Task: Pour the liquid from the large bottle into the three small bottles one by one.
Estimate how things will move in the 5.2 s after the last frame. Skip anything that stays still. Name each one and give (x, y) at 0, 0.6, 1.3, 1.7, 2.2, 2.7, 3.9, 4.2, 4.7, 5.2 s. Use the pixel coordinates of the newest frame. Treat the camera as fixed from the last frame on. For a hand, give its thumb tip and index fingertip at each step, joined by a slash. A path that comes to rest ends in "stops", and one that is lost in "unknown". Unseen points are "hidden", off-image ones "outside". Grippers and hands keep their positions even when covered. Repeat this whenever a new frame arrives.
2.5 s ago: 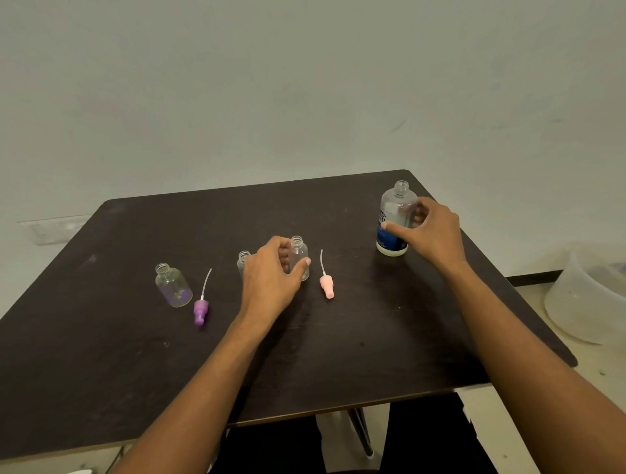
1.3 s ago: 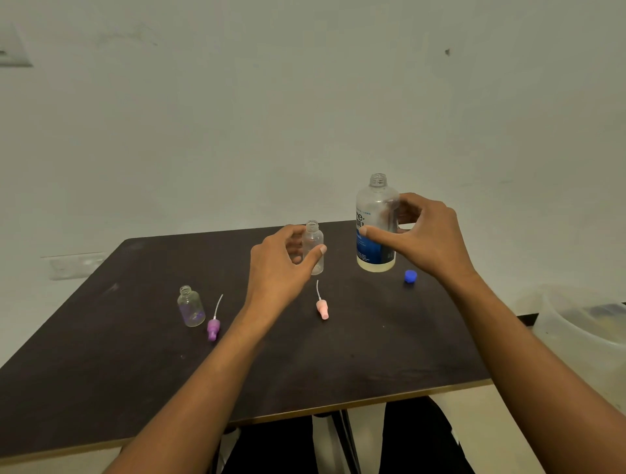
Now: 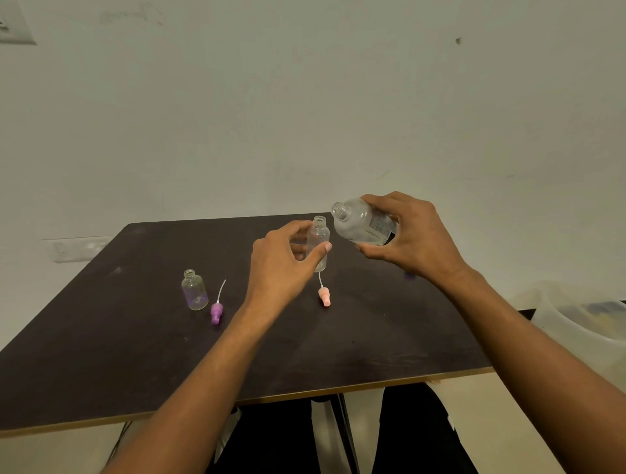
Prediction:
small clear bottle: (318, 243) (320, 251) (321, 254) (321, 256) (321, 258) (323, 257) (325, 259) stops
left hand: (329, 243)/(314, 223) (332, 252)/(319, 231) (332, 253)/(321, 235) (332, 254)/(319, 235) (332, 256)/(319, 238) (334, 257)/(320, 237) (336, 258)/(323, 238) stops
right hand: (363, 246)/(362, 200) (365, 250)/(357, 201) (368, 251)/(358, 204) (370, 251)/(359, 204) (374, 247)/(359, 203) (374, 247)/(360, 202) (379, 245)/(364, 200) stops

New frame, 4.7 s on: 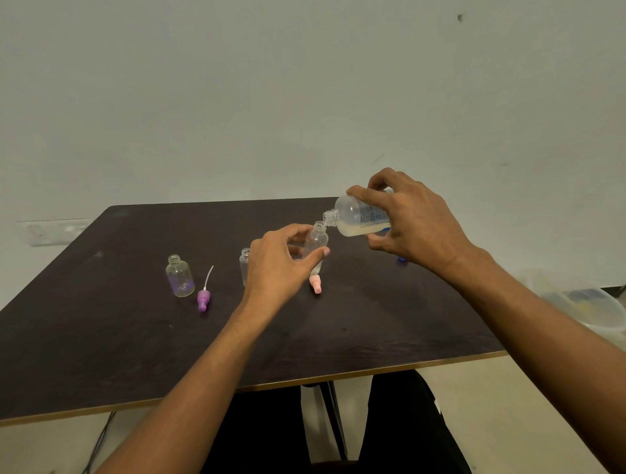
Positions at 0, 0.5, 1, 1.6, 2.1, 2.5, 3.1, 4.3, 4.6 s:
large clear bottle with blue label: (360, 215) (361, 215) (362, 216) (365, 214) (366, 215) (366, 216) (365, 216) (365, 225) (379, 227)
right hand: (371, 232)/(357, 186) (374, 234)/(358, 186) (375, 234)/(361, 186) (376, 234)/(362, 185) (377, 236)/(363, 187) (377, 236)/(363, 188) (377, 237)/(362, 188) (362, 244)/(364, 198) (370, 233)/(379, 201)

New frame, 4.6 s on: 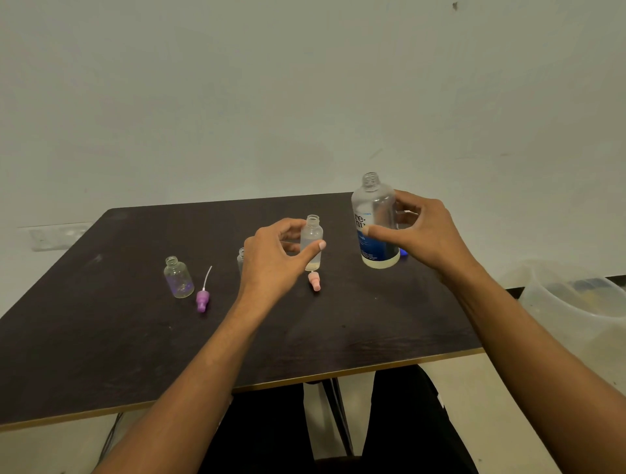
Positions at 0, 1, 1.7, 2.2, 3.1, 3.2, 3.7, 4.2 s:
large clear bottle with blue label: (376, 223) (383, 231) (390, 234) (390, 234) (383, 239) (383, 240) (384, 230) (377, 215)
small clear bottle: (311, 242) (297, 257) (299, 259) stops
small clear bottle: (241, 262) (241, 262) (241, 262) (241, 262) (248, 267) (247, 266) (248, 233) (302, 225)
left hand: (322, 241)/(308, 223) (305, 258)/(292, 244) (303, 261)/(291, 247) (304, 258)/(286, 235) (255, 266)/(237, 250) (254, 267)/(239, 256) (256, 232)/(245, 219) (308, 231)/(300, 211)
right hand: (367, 229)/(375, 196) (374, 235)/(386, 200) (380, 237)/(394, 203) (380, 239)/(393, 205) (376, 245)/(386, 208) (377, 247)/(386, 210) (375, 236)/(386, 201) (370, 232)/(380, 187)

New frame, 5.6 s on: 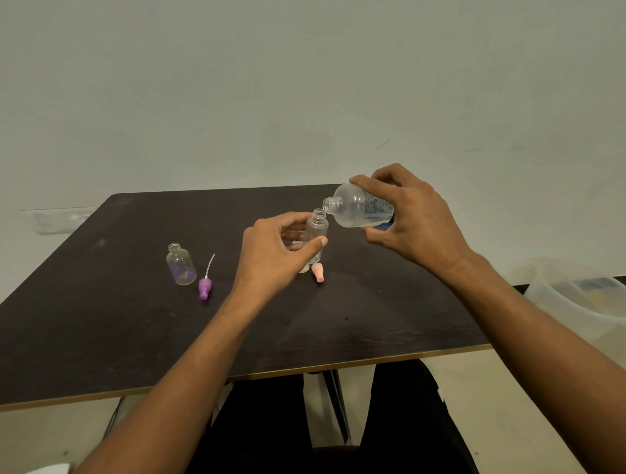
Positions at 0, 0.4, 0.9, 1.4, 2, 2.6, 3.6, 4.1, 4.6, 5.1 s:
small clear bottle: (316, 235) (315, 235) (317, 237) (319, 239) (319, 240) (319, 241) (319, 244) (320, 246) stops

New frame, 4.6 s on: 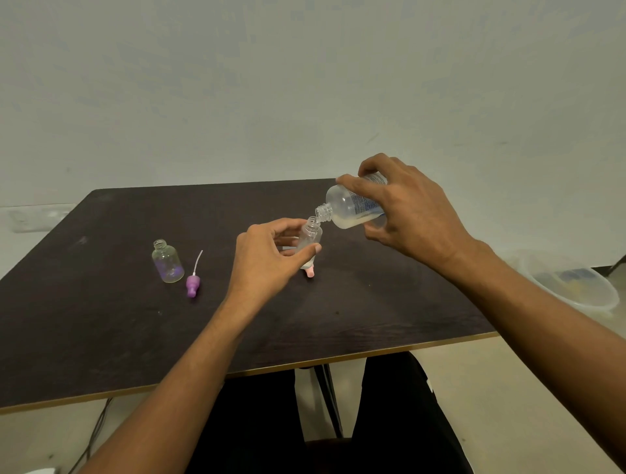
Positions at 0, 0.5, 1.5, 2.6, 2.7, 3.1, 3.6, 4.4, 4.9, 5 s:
large clear bottle with blue label: (354, 203) (353, 204) (352, 211) (373, 211) (376, 211) (382, 216) (384, 221) (356, 218) (347, 220) (346, 221)
small clear bottle: (308, 242) (307, 244) (306, 244) (273, 237) (260, 235) (239, 246) (240, 246) (223, 246) stops
left hand: (319, 244)/(305, 218) (317, 245)/(303, 219) (317, 245)/(303, 220) (281, 240)/(270, 221) (266, 238)/(257, 221) (245, 248)/(238, 234) (244, 250)/(236, 237) (195, 235)/(169, 203) (181, 262)/(155, 244) (178, 264)/(157, 246)
right hand: (369, 222)/(349, 174) (367, 222)/(347, 175) (362, 230)/(345, 181) (363, 218)/(376, 185) (366, 217)/(378, 186) (373, 223)/(387, 188) (374, 229)/(389, 191) (348, 227)/(358, 187) (337, 228)/(349, 188) (336, 229)/(349, 189)

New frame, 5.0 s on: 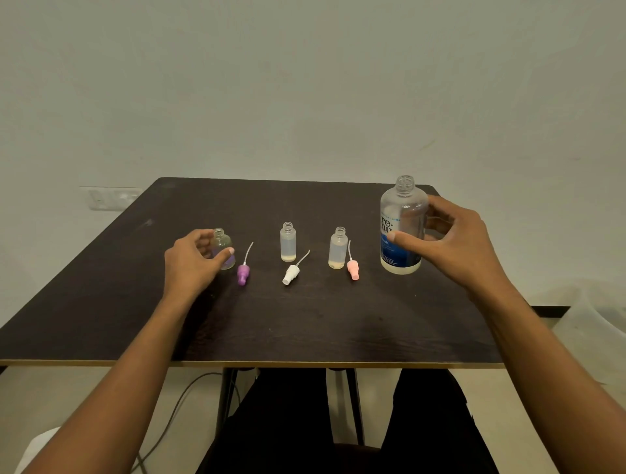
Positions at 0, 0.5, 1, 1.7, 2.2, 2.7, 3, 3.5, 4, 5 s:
large clear bottle with blue label: (403, 228) (401, 222) (401, 221) (372, 199) (361, 194) (359, 194) stops
small bottle with purple label: (222, 249) (231, 212) (301, 211) (318, 216) (316, 219) (314, 221) stops
left hand: (233, 252)/(216, 234) (242, 211)/(229, 191) (307, 211)/(296, 190) (325, 220)/(314, 195) (325, 223)/(314, 197) (324, 224)/(312, 198) (323, 226)/(312, 201) stops
right hand: (393, 234)/(408, 195) (391, 228)/(405, 189) (390, 227)/(403, 188) (371, 221)/(368, 176) (371, 215)/(361, 168) (368, 215)/(358, 166) (370, 213)/(357, 167) (372, 210)/(356, 165) (372, 209)/(355, 164) (371, 207)/(353, 158)

